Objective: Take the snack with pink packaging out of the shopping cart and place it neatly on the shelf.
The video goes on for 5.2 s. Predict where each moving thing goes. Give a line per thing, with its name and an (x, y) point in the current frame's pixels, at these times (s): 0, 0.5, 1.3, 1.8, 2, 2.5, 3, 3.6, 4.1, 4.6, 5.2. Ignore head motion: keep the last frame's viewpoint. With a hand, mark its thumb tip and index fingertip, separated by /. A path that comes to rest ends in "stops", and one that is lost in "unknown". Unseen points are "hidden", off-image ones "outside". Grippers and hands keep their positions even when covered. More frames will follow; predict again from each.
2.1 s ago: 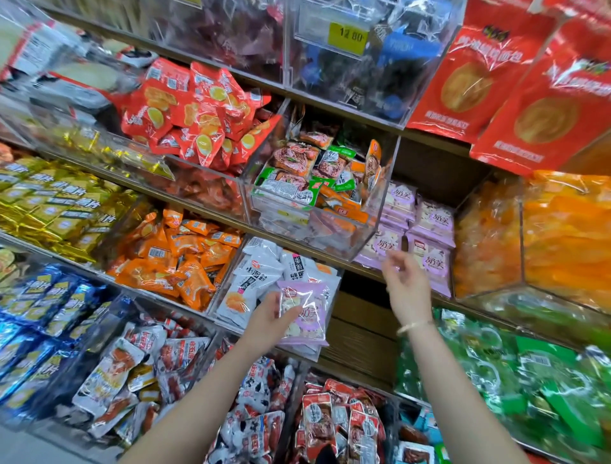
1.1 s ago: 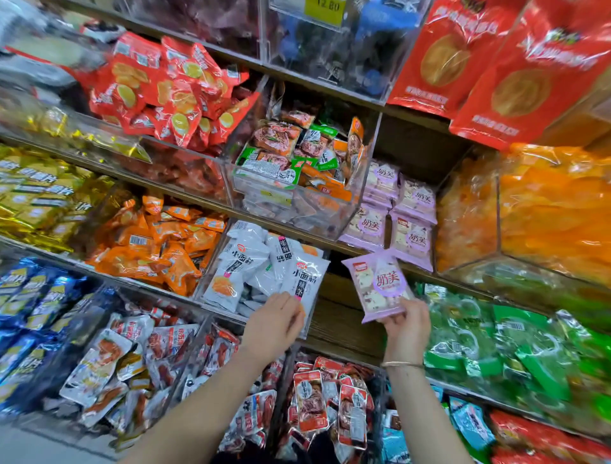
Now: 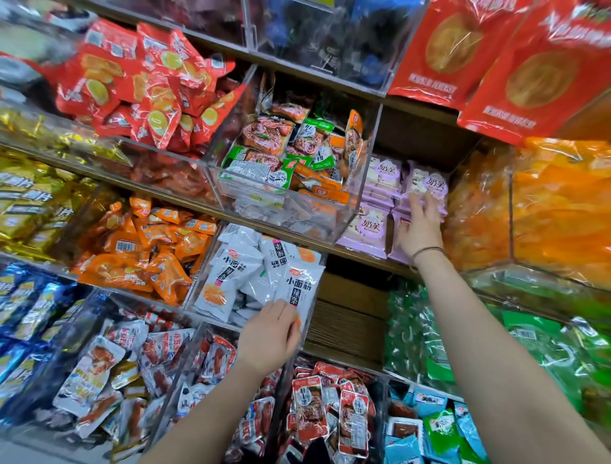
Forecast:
left hand: (293, 323)/(291, 326) (305, 342)/(305, 339) outside outside outside outside outside outside outside outside outside
right hand: (404, 220)/(411, 194) (426, 314)/(438, 294) outside outside outside outside outside outside outside outside outside

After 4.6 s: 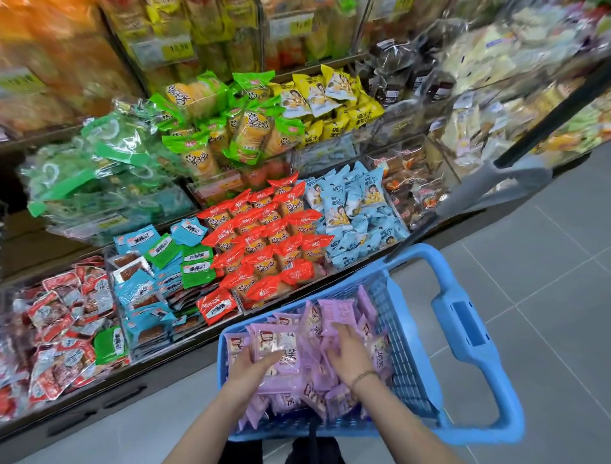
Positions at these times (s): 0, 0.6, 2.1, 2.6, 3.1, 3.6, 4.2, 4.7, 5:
pink snack packet: hidden hidden (373, 348) (359, 354) (226, 372) outside outside outside outside
pink snack packet: (276, 354) (253, 350) (267, 375) (262, 395) (74, 435) outside outside outside outside
left hand: (285, 347)/(261, 339) (259, 344)/(251, 343) (276, 371)/(264, 365) (264, 390)/(257, 382) (83, 428)/(103, 402) outside outside outside outside
right hand: (327, 341)/(329, 321) (353, 302)/(352, 300) (371, 344)/(368, 352) (352, 363)/(362, 354) (245, 381)/(243, 365) (37, 344)/(43, 325) outside outside outside

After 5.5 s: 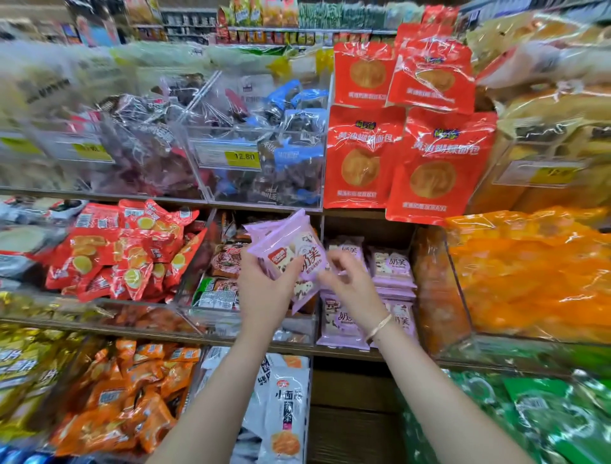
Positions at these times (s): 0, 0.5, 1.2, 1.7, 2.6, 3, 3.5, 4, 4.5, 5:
pink snack packet: (291, 258) (361, 262) (392, 263) (393, 264) (393, 264) (393, 264) (393, 264) hidden hidden hidden
pink snack packet: (279, 247) (294, 253) (296, 250) (310, 248) (344, 250) stops
pink snack packet: hidden (285, 248) (288, 248) (287, 250) (300, 258) (304, 259) (315, 260) (394, 267) (388, 270) (388, 262)
left hand: (302, 257)/(279, 252) (302, 251)/(281, 255) (298, 251)/(281, 256) (303, 255)/(283, 265) (293, 255)/(286, 265) (295, 255)/(290, 262) (312, 262)/(277, 237) (325, 293)/(308, 292) (324, 292)/(307, 299) (322, 292)/(308, 301)
right hand: (316, 266)/(317, 258) (360, 275)/(362, 270) (385, 291)/(407, 281) (308, 265)/(315, 253) (363, 253)/(365, 249) (313, 260)/(313, 227) (323, 262)/(329, 250) (404, 256)/(408, 259) (376, 266)/(387, 254) (367, 276)/(384, 248)

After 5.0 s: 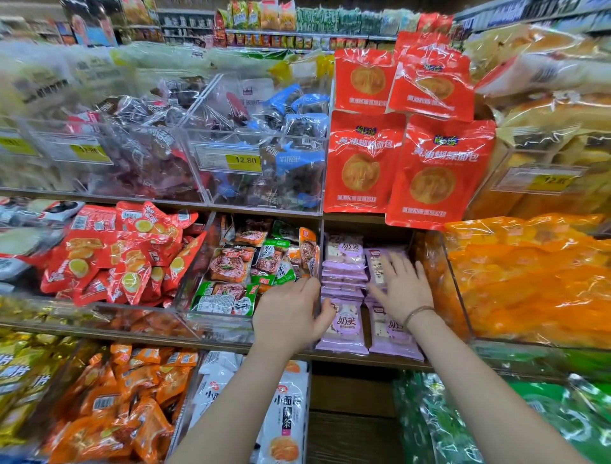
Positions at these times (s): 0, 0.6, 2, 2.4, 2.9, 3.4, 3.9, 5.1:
pink snack packet: (387, 267) (392, 258) stops
left hand: (323, 297)/(308, 306) (322, 296)/(309, 306) (321, 299)/(307, 308) (318, 398)/(306, 379) outside outside outside outside
right hand: (366, 280)/(383, 252) (365, 294)/(382, 247) (346, 333)/(346, 324) (386, 402)/(384, 373) outside unknown

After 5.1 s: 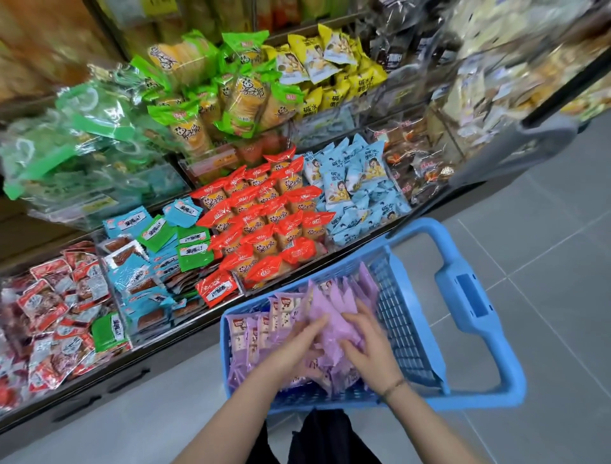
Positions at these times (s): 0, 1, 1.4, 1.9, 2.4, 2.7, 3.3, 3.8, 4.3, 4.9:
pink snack packet: hidden hidden hidden hidden (376, 368) (361, 365) (315, 347) (73, 407) outside outside
pink snack packet: (336, 325) (353, 313) (347, 318) (301, 348) (244, 368) (248, 359) (193, 383) outside outside outside
left hand: (329, 318)/(325, 322) (290, 321)/(285, 306) (307, 337)/(290, 318) (315, 364)/(290, 329) (252, 382)/(239, 362) (252, 367)/(243, 350) (202, 392)/(205, 371) outside outside outside
right hand: (337, 337)/(335, 317) (349, 316)/(333, 311) (342, 319)/(334, 307) (313, 326)/(305, 322) (381, 369)/(369, 346) (363, 356)/(372, 352) (313, 365)/(328, 329) (116, 406)/(119, 380) (43, 291)/(35, 293) outside

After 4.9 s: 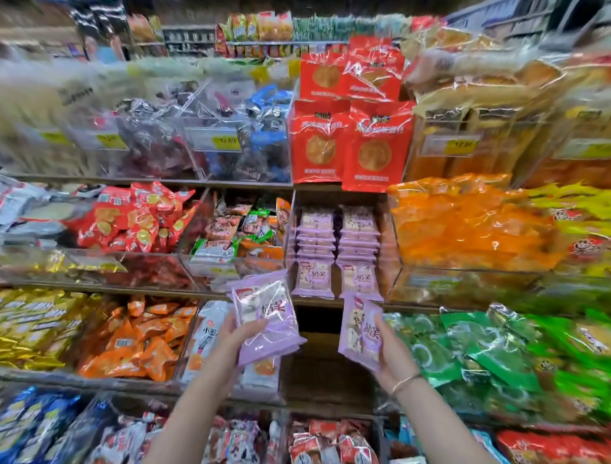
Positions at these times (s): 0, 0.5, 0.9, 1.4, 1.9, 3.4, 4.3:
pink snack packet: (362, 331) (322, 218) (306, 204) (293, 189) stops
pink snack packet: (265, 314) (250, 203) (258, 208) (259, 206) (285, 202) (353, 206) (353, 206)
pink snack packet: hidden hidden (248, 216) (248, 214) (254, 213) (263, 213) (330, 219)
pink snack packet: hidden hidden (240, 217) (241, 216) (242, 216) (249, 212) (255, 218)
left hand: (271, 336)/(264, 309) (254, 210)/(238, 193) (266, 222)/(245, 205) (266, 220)/(247, 206) (267, 213)/(248, 210) (257, 211)/(246, 221) (246, 209)/(243, 224)
right hand: (372, 316)/(357, 315) (338, 233)/(341, 223) (319, 213)/(330, 205) (293, 205)/(300, 196) (296, 211)/(292, 212) (279, 227)/(278, 223) (330, 225)/(325, 229)

